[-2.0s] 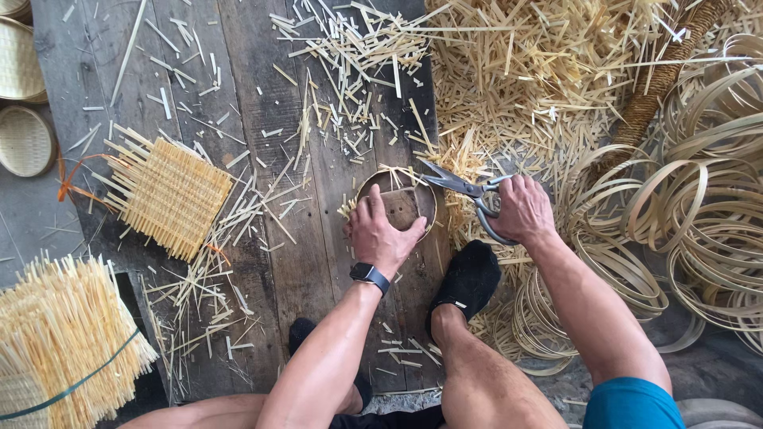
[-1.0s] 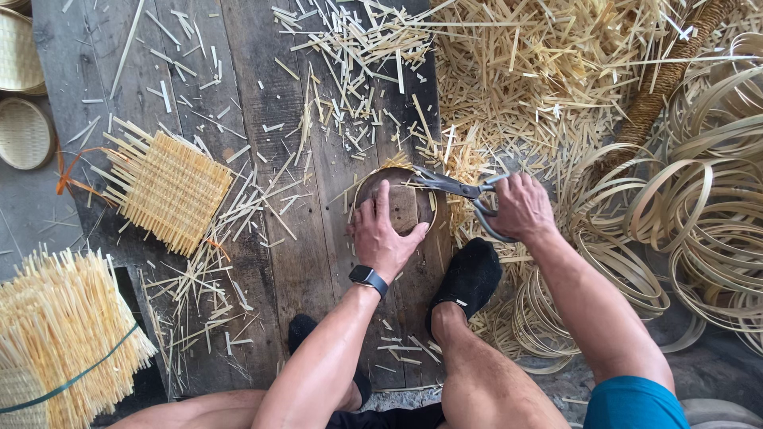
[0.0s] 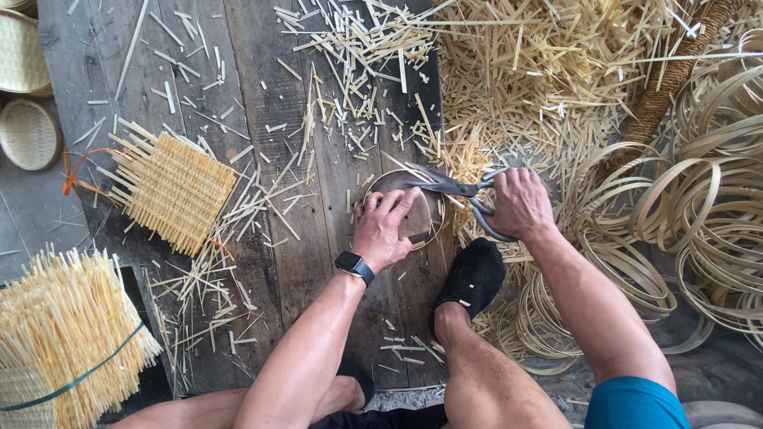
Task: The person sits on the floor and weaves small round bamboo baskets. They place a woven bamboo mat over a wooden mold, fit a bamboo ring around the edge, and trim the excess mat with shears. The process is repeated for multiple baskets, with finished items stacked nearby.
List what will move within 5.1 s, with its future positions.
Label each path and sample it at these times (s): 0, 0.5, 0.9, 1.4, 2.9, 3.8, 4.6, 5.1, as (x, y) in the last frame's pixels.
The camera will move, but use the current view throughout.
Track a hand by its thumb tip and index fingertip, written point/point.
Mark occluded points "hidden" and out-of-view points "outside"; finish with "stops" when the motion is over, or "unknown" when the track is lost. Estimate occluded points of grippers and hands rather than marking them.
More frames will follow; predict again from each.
metal shears: (467, 189) (517, 169) stops
round wooden mold with block handle: (404, 209) (406, 211) (421, 224) (420, 225) (410, 214) (423, 228) (454, 230) (469, 239)
small round bamboo basket: (403, 209) (405, 211) (421, 218) (420, 220) (407, 211) (416, 206) (374, 217) (363, 250)
left hand: (397, 243)/(416, 192) (402, 193)/(376, 169) (417, 184)/(412, 178) (408, 170)/(399, 164) (374, 231)/(372, 230) (409, 200)/(406, 192) (329, 186)/(344, 197) (332, 231)/(331, 230)
right hand: (477, 206)/(506, 187) (526, 204)/(546, 190) (452, 203)/(453, 201) (453, 206)/(462, 201) (457, 212)/(451, 215) (420, 232)/(415, 224) (487, 244)/(458, 222) (501, 247)/(480, 230)

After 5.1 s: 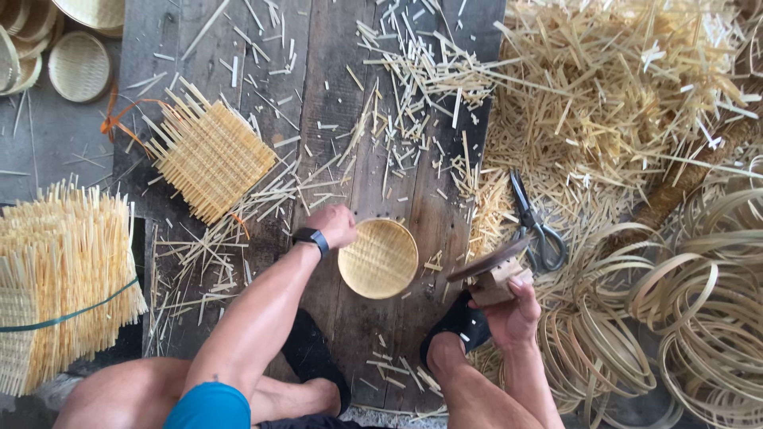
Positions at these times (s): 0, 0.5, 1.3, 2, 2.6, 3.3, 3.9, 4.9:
round wooden mold with block handle: (492, 268) (462, 253) (400, 236) (400, 237) (403, 236) hidden hidden hidden
small round bamboo basket: (378, 257) (402, 225) hidden hidden hidden hidden hidden hidden
square woven bamboo mat: (215, 160) (215, 160) (206, 152) (209, 146) (145, 106) (410, 231) (408, 233) (409, 226)
left hand: (351, 233)/(350, 231) (408, 223)/(400, 243) (249, 185)/(224, 163) (248, 182)/(219, 165) (136, 131)/(136, 136) (402, 283)/(400, 250) (374, 234)/(361, 222) (405, 269)/(405, 271)
right hand: (518, 283)/(497, 264) (488, 268)/(468, 251) (430, 246)/(424, 236) (432, 246)/(422, 244) (441, 248)/(433, 251) (442, 238)/(445, 231) (443, 232)/(453, 231) (507, 225)/(526, 222)

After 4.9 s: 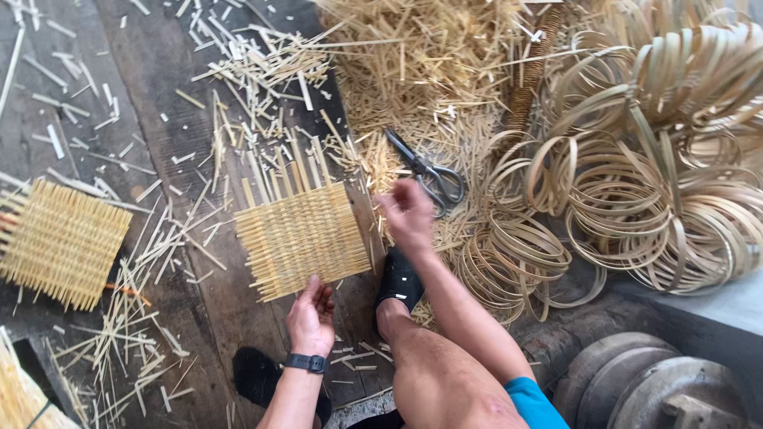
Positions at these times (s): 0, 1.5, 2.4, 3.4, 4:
bamboo ring: hidden (389, 348) (334, 307) (298, 269) (309, 230)
left hand: (313, 279)/(316, 281) (323, 302)/(344, 311) (250, 276)/(282, 287) (222, 243)/(232, 238) (266, 241)/(259, 236)
right hand: (378, 198)/(393, 188) (359, 304)/(340, 299) (333, 236)/(335, 222) (360, 205)/(353, 238) (349, 219)/(354, 207)

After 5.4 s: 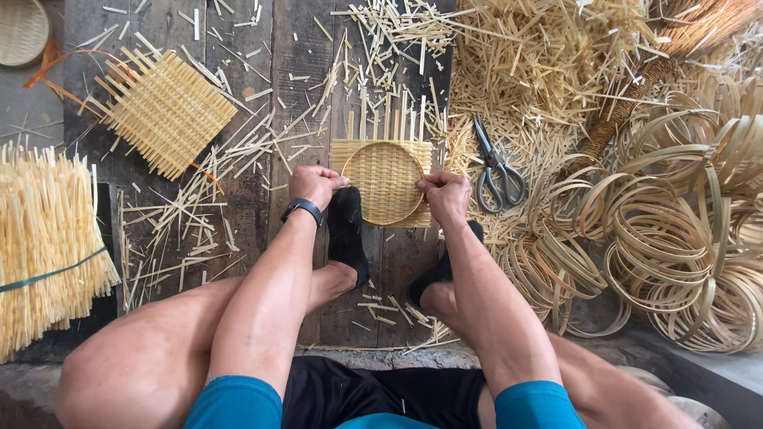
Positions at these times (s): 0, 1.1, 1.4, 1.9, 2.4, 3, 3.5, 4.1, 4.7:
left hand: (346, 181)/(337, 181) (382, 137)/(379, 137) (382, 139)/(379, 136) (380, 140)/(382, 131) (380, 138)/(377, 131) (339, 165)/(334, 165) (334, 162)/(332, 167) (318, 185)/(315, 183) (319, 186)/(315, 183)
right hand: (421, 182)/(425, 178) (379, 215)/(375, 224) (379, 217)/(379, 231) (394, 170)/(401, 165) (395, 126)/(392, 130) (345, 140)/(367, 144) (365, 158)/(378, 138) (388, 226)/(386, 221) (396, 206)/(402, 146)

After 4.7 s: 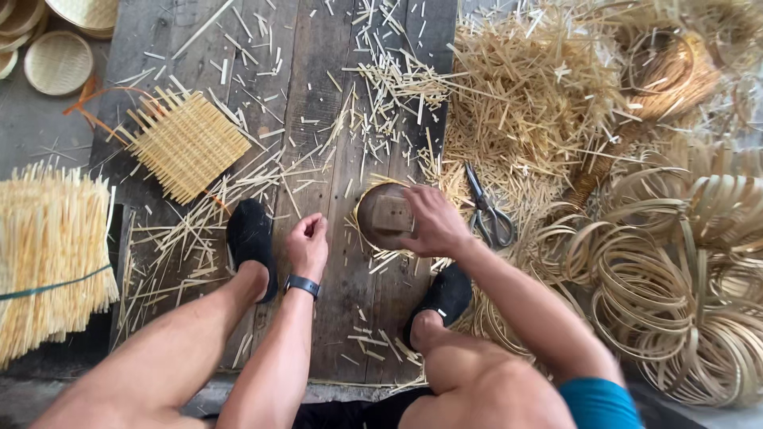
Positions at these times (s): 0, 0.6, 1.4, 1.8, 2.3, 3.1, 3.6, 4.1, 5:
metal shears: (483, 206) (483, 206) (483, 206) (483, 206) (473, 220) (451, 226) (444, 218) stops
round wooden mold with block handle: (390, 216) (399, 213) (417, 225) (426, 223) (403, 212) (411, 217) (413, 217) (406, 213) (404, 224)
square woven bamboo mat: (389, 219) (398, 216) (417, 228) (426, 225) (403, 214) (412, 217) (413, 217) (406, 213) (404, 224)
bamboo ring: (389, 217) (399, 214) (416, 225) (426, 224) (403, 213) (411, 217) (412, 217) (406, 213) (404, 224)
left hand: (325, 218)/(321, 215) (352, 187)/(345, 182) (419, 227)/(395, 216) (434, 244)/(413, 200) (414, 238)/(396, 191) (426, 239)/(410, 195) (422, 242)/(420, 191) (423, 235)/(409, 189) (392, 240)/(419, 202)
right hand: (396, 240)/(403, 185) (387, 228)/(395, 183) (438, 216)/(456, 223) (458, 210)/(463, 206) (472, 244)/(477, 237) (454, 246)/(481, 237) (455, 237)/(472, 229) (460, 228)/(474, 223) (458, 231)/(477, 215)

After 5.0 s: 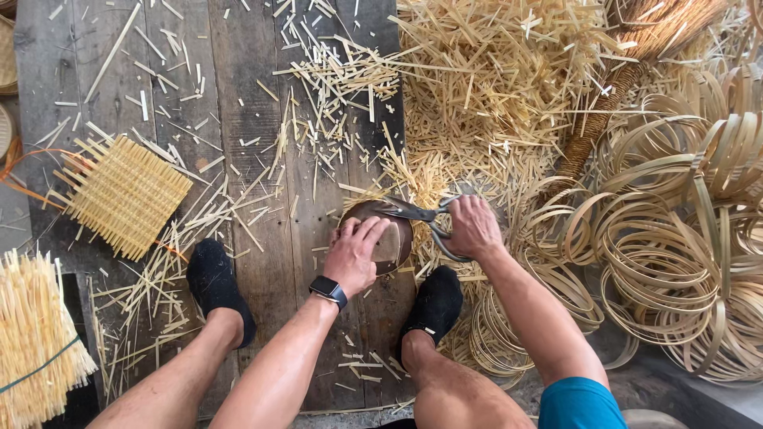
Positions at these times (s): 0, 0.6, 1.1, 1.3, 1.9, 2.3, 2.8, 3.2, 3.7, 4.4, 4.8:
metal shears: (424, 214) (428, 211) (428, 211) (425, 210) (415, 205) (453, 193) (478, 190) stops
round wooden mold with block handle: (376, 237) (367, 227) (368, 227) (362, 222) (370, 226) (368, 228) (386, 240) (391, 246) (400, 225) (403, 211) (403, 208)
square woven bamboo mat: (376, 237) (367, 227) (368, 226) (362, 221) (370, 226) hidden hidden hidden hidden hidden hidden
bamboo ring: (376, 237) (367, 227) (368, 227) (362, 222) (370, 226) (368, 228) (386, 237) (391, 244) (400, 224) (403, 213) (403, 209)
left hand: (363, 259)/(383, 215) (381, 253)/(354, 206) (373, 260)/(357, 202) (382, 241)/(342, 202) (376, 248)/(367, 199) (374, 253)/(371, 204) (371, 212)/(367, 204) (382, 214)/(378, 208) (369, 211)/(364, 221) (385, 217)/(384, 227) (397, 223)/(395, 232)
right hand: (439, 230)/(458, 209) (445, 217)/(460, 213) (453, 220)/(463, 216) (439, 224)/(463, 203) (435, 224)/(454, 205) (459, 211)/(483, 203) (412, 217)/(414, 211) (416, 222)/(421, 221) (435, 229)/(436, 229) (428, 224)/(426, 228) (427, 221)/(424, 223)

